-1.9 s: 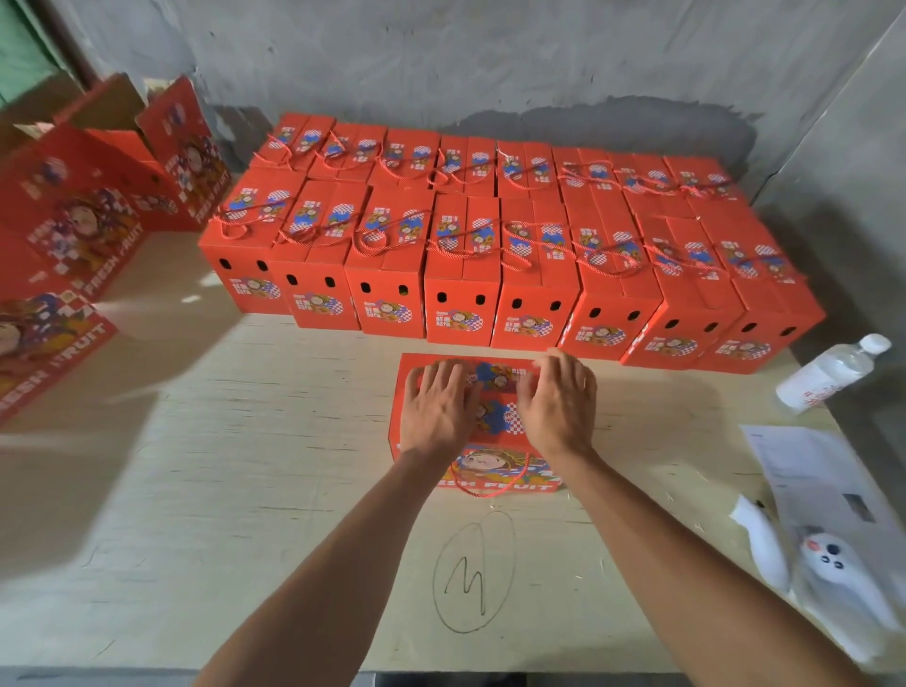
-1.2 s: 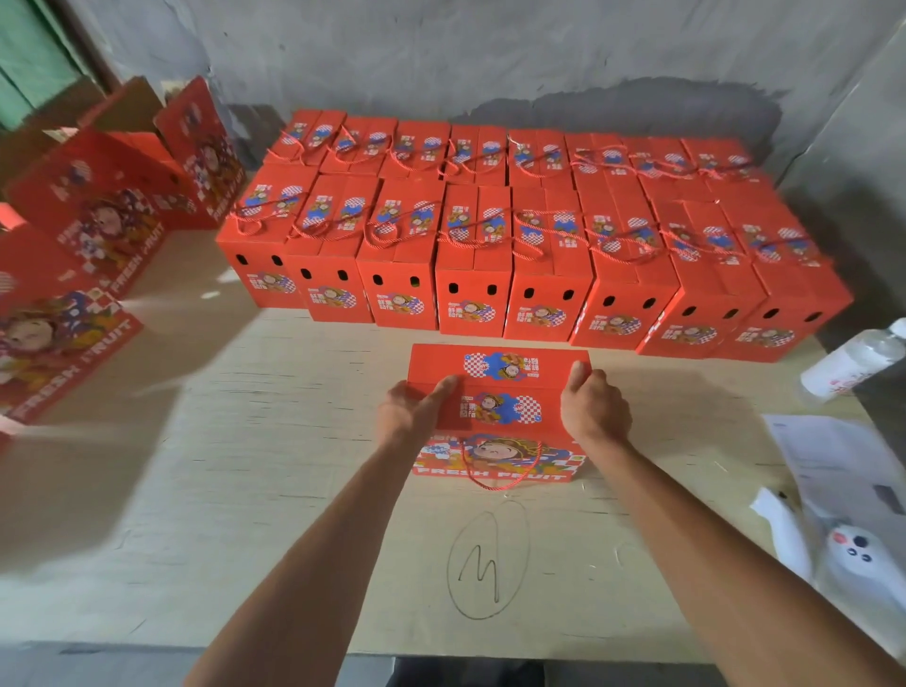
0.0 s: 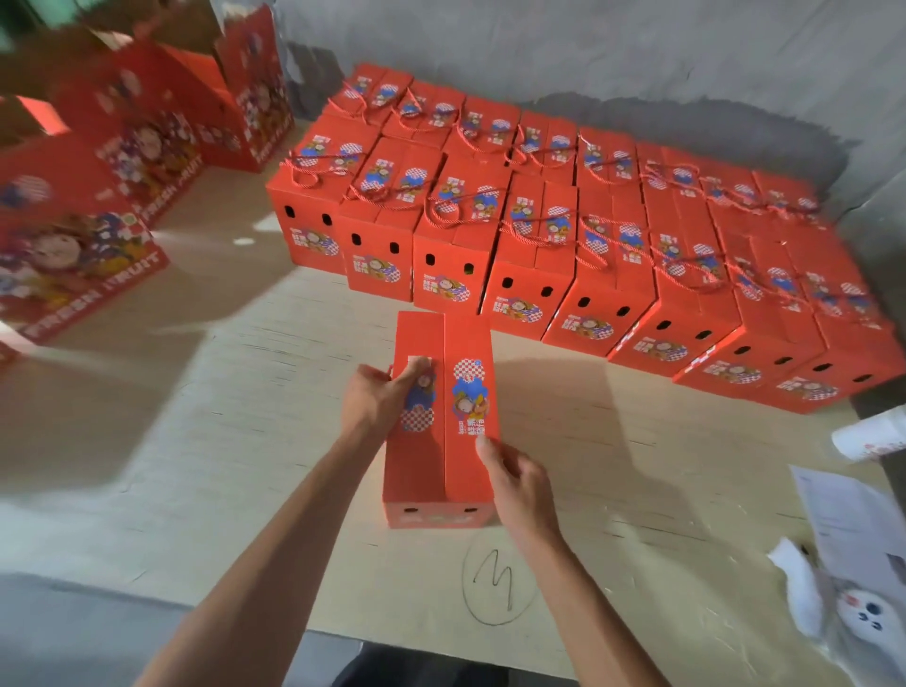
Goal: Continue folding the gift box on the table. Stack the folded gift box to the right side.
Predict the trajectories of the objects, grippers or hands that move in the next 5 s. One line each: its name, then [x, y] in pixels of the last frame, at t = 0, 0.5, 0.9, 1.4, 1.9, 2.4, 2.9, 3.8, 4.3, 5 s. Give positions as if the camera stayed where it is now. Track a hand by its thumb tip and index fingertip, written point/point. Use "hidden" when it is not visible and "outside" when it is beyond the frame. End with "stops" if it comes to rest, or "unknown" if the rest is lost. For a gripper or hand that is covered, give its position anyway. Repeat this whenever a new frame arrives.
red fruit gift box: [443, 418] [442, 422] [444, 425] [565, 400] [750, 433] [795, 448] [781, 442] [793, 442] stops
left hand: [428, 356]/[400, 401] [434, 334]/[431, 366] [402, 349]/[399, 332] [552, 360]/[555, 340] [770, 393]/[750, 369] [830, 404]/[797, 384] [795, 420]/[783, 375] [637, 341]/[619, 319] [151, 376]/[140, 352] outside
right hand: [481, 438]/[472, 455] [436, 371]/[435, 383] [459, 330]/[443, 348] [625, 312]/[607, 325] [891, 334]/[866, 348] outside outside [662, 320]/[685, 304] [201, 334]/[258, 301] outside

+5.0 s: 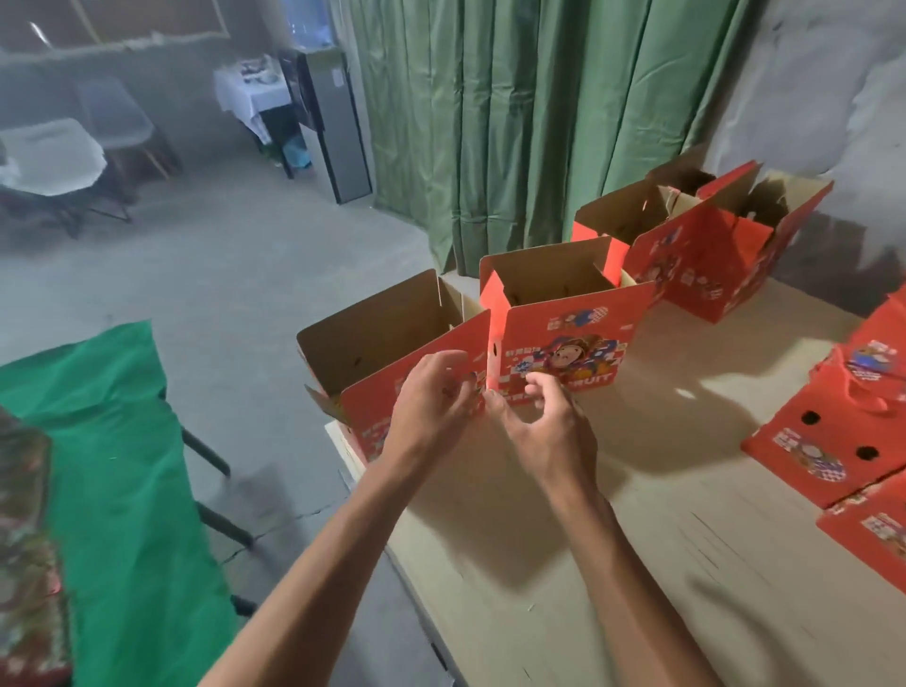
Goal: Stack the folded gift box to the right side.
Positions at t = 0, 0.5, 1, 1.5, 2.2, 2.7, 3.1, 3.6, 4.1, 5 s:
red fruit gift box: [399, 371] [401, 404] [413, 406] [484, 478] outside outside outside outside outside outside
left hand: [472, 375]/[467, 356] [391, 315]/[387, 291] [365, 302]/[366, 311] [444, 387]/[436, 398] outside outside outside outside outside outside
right hand: [491, 390]/[523, 380] [430, 325]/[483, 323] [457, 357]/[492, 341] [563, 449]/[585, 433] outside outside unknown

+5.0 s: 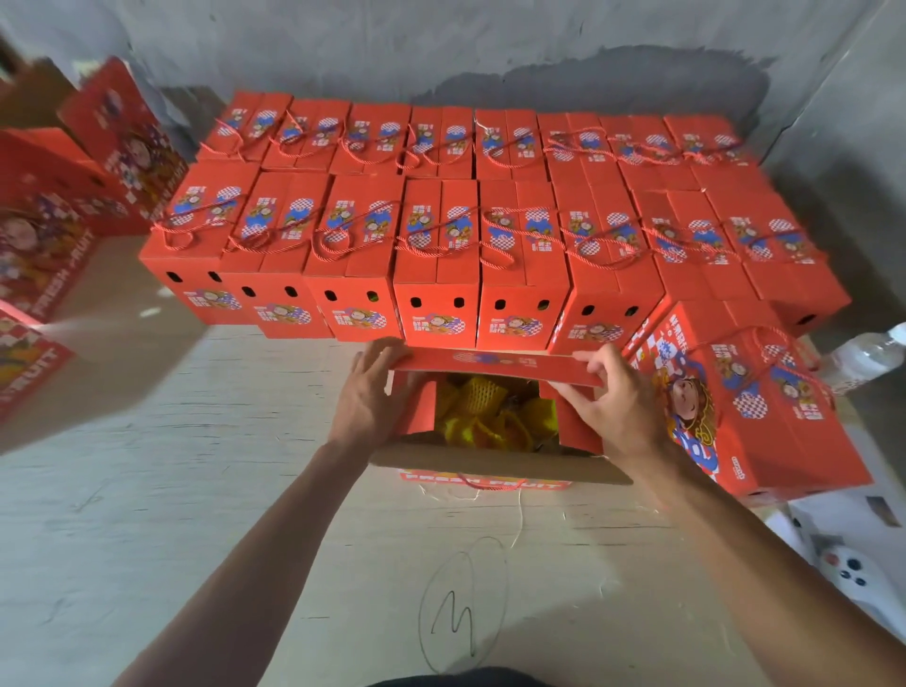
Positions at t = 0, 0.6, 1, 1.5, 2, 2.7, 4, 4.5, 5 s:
red fruit gift box: [493, 418] [499, 426] stops
left hand: [430, 373]/[410, 348] [428, 375]/[418, 343] [436, 410]/[419, 367] [439, 407]/[440, 369] [442, 405]/[457, 365] [465, 412]/[471, 363] [375, 447]/[414, 416] [433, 398]/[377, 358] [506, 477]/[467, 389]
right hand: [552, 381]/[594, 373] [575, 393]/[576, 363] [570, 419]/[564, 374] [560, 414]/[562, 374] [569, 406]/[558, 377] [562, 408]/[544, 384] [628, 468]/[587, 418] [597, 428]/[607, 404] [534, 423]/[558, 398]

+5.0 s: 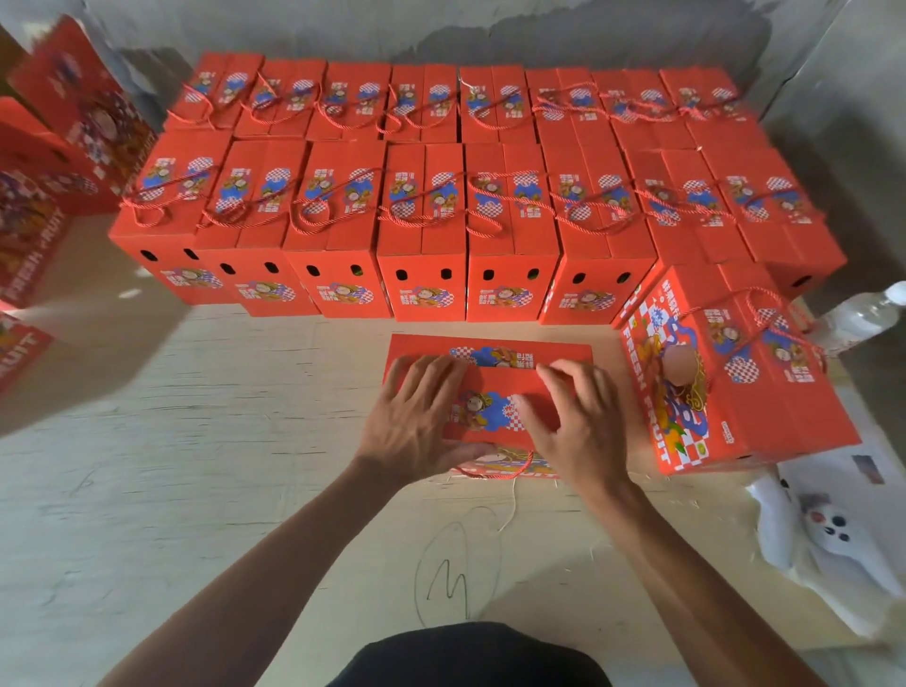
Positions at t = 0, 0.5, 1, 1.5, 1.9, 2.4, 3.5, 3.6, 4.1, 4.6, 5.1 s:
left hand: [494, 448]/[454, 362] [494, 441]/[467, 370] [494, 439]/[472, 376] [493, 437]/[470, 381] [473, 382]/[475, 391] [478, 383]/[482, 391] [452, 392]/[440, 376] [451, 393]/[435, 388] [448, 382]/[441, 381] [447, 376]/[408, 363] [438, 372]/[404, 364]
right hand: [523, 394]/[547, 368] [543, 381]/[550, 389] [541, 380]/[548, 386] [540, 384]/[543, 383] [536, 386]/[539, 381] [525, 388]/[524, 382] [547, 385]/[560, 381] [549, 386]/[562, 391] [548, 376]/[559, 386] [547, 379]/[565, 368] [557, 374]/[567, 365]

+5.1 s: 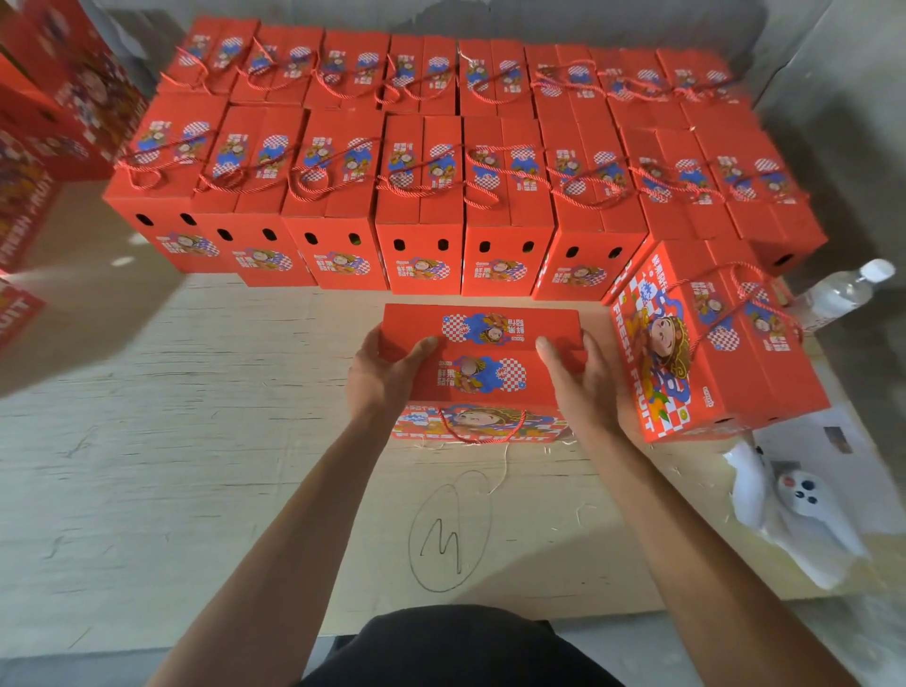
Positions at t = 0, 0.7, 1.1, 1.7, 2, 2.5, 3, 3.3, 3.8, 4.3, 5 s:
left hand: [436, 334]/[402, 329] [434, 338]/[410, 339] [440, 341]/[410, 340] [548, 403]/[531, 337] [539, 416]/[533, 346] [564, 410]/[530, 345] [570, 406]/[538, 342] [567, 404]/[546, 336] [580, 393]/[541, 343] [564, 374]/[546, 366] [526, 356]/[543, 296]
right hand: [549, 339]/[559, 332] [570, 348]/[560, 341] [554, 351]/[556, 341] [588, 358]/[573, 353] [581, 337]/[559, 362] [601, 352]/[582, 351] [582, 354]/[582, 346] [567, 367]/[563, 357] [580, 372]/[569, 362] [527, 378]/[581, 328] [516, 384]/[578, 308]

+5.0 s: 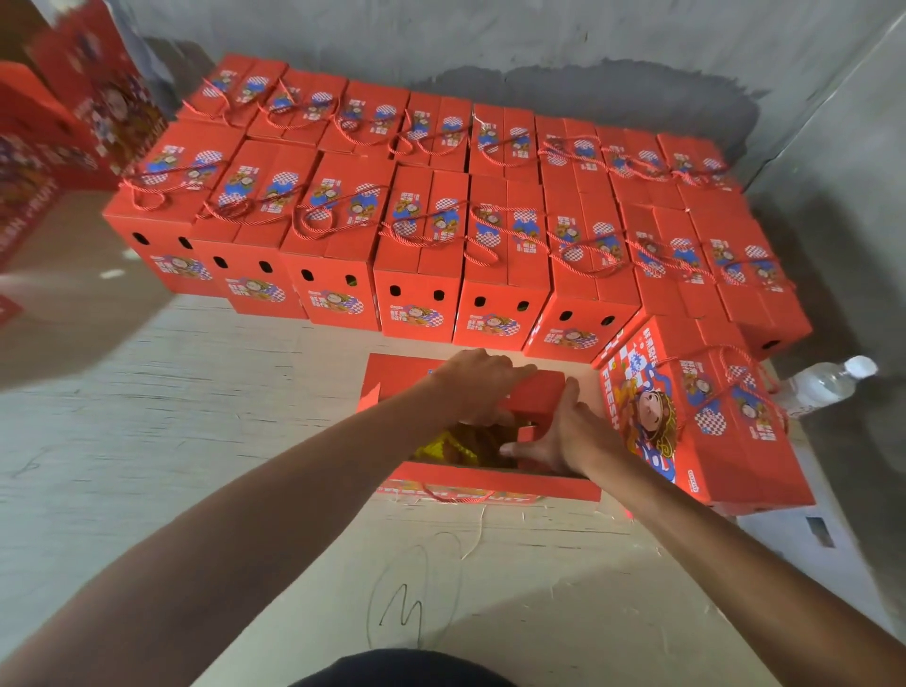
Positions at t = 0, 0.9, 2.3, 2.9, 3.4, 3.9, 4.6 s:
left hand: [512, 419]/[533, 359] [507, 399]/[509, 368] [404, 392]/[364, 345] [444, 421]/[431, 397] [436, 407]/[428, 399] [416, 392]/[383, 383] [400, 398]/[395, 402]
right hand: [498, 448]/[568, 374] [508, 433]/[564, 364] [553, 412]/[570, 390] [544, 405]/[548, 416] [539, 405]/[546, 407] [556, 407]/[546, 405] [554, 412]/[547, 411]

